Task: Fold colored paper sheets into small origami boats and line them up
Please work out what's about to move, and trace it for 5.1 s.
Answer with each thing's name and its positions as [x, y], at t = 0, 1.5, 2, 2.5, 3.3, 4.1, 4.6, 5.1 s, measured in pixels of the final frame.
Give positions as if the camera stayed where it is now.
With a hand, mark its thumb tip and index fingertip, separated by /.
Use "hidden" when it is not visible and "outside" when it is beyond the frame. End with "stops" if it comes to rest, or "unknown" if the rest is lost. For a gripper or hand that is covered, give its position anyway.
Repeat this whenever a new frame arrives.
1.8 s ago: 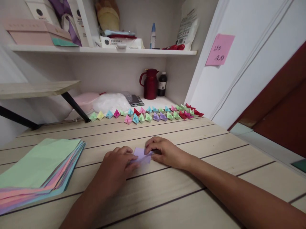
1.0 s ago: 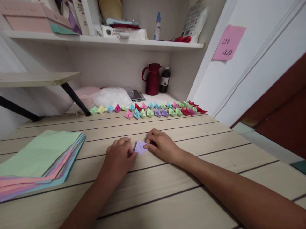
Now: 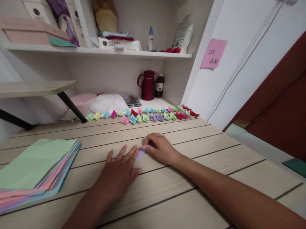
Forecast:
purple folded origami paper: [141, 154] [135, 160] [134, 157] [139, 141] [142, 147] [137, 149] stops
left hand: [139, 169]/[140, 151] [132, 175]/[135, 176] [131, 167]/[131, 163] [125, 143]/[126, 142] [136, 143]/[135, 146] [135, 142]/[140, 137] stops
right hand: [144, 147]/[147, 146] [140, 156]/[132, 154] [138, 169]/[134, 151] [141, 144]/[145, 149] [141, 142]/[148, 147] [141, 158]/[136, 144] [145, 155]/[138, 145] [145, 153]/[138, 143]

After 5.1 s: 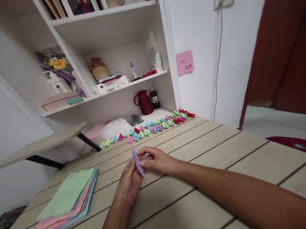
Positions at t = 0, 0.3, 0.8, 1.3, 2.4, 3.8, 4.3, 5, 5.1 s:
purple folded origami paper: [138, 163] [138, 163] [138, 162] [138, 160] [137, 161] [138, 160] [141, 158] stops
left hand: [136, 158]/[139, 153] [136, 158]/[139, 153] [136, 158]/[139, 152] [136, 158]/[137, 151] [135, 157]/[139, 153] [136, 157]/[137, 150] [141, 157]/[142, 151] [141, 159]/[142, 154] [143, 160]/[141, 154]
right hand: [140, 165]/[137, 159] [140, 165]/[137, 158] [141, 165]/[136, 158] [143, 162]/[137, 157] [142, 167]/[136, 157] [142, 165]/[137, 154] [145, 163]/[142, 156] stops

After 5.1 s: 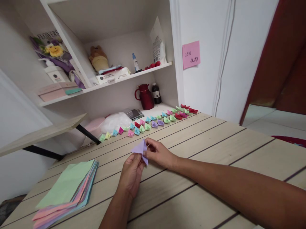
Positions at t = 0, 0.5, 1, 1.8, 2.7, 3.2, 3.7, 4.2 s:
purple folded origami paper: [142, 150] [145, 148] [143, 154] [152, 176] [149, 182] [151, 176] [153, 186] [154, 187]
left hand: [144, 153]/[142, 147] [135, 149]/[140, 146] [141, 152]/[141, 151] [138, 170]/[130, 157] [149, 187]/[148, 180] [145, 183]/[145, 176] [148, 186]/[151, 186] [143, 192]/[149, 190]
right hand: [144, 155]/[143, 150] [147, 153]/[144, 148] [145, 158]/[143, 154] [157, 177]/[156, 172] [156, 180]/[157, 179] [155, 174]/[157, 172] [158, 182]/[157, 180] [164, 187]/[157, 183]

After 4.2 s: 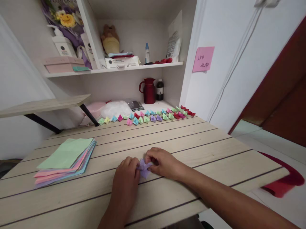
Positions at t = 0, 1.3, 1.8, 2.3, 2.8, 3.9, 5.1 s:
left hand: [135, 170]/[140, 170] [136, 182]/[144, 174] [144, 173]/[146, 174] [140, 170]/[141, 172] [135, 175]/[142, 173] [131, 178]/[145, 166] [127, 184]/[144, 173]
right hand: [153, 169]/[148, 165] [150, 167]/[143, 166] [155, 173]/[148, 169] [147, 166]/[148, 166] stops

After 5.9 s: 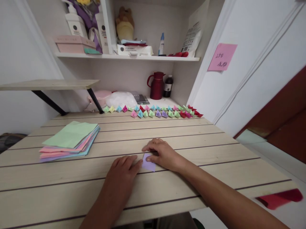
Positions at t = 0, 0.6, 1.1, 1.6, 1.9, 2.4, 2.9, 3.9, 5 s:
purple folded origami paper: [148, 163] [147, 166] [150, 140] [155, 141] [155, 140] [153, 138] [151, 133] [139, 134] [146, 137]
left hand: [130, 170]/[142, 164] [132, 164]/[137, 154] [155, 142]/[154, 140] [151, 144]/[158, 140] [151, 144]/[151, 133] [154, 144]/[150, 135] [150, 138]/[148, 142] [142, 137]/[139, 139] [149, 139]/[150, 140]
right hand: [148, 161]/[144, 151] [147, 161]/[150, 158] [155, 137]/[160, 137] [159, 139]/[155, 136] [161, 139]/[156, 138] [154, 141]/[157, 141] [154, 140]/[150, 145] [149, 151]/[149, 140] [152, 145]/[154, 148]

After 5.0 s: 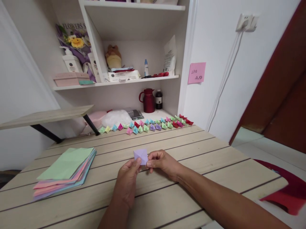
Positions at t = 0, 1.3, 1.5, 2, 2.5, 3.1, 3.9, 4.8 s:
purple folded origami paper: [141, 157] [147, 157] [147, 157] [147, 157] [147, 157] [145, 159] [146, 166] [145, 164]
left hand: [143, 159]/[145, 159] [143, 159]/[145, 160] [144, 160]/[145, 160] [144, 160]/[145, 160] [144, 160]/[145, 160] [140, 166]/[142, 159] [141, 173]/[145, 173] [141, 168]/[143, 169]
right hand: [146, 165]/[149, 166] [147, 159]/[149, 159] [147, 159]/[150, 159] [148, 159]/[150, 159] [148, 159]/[150, 160] [149, 159]/[150, 160] [152, 170]/[148, 168] [152, 165]/[150, 166]

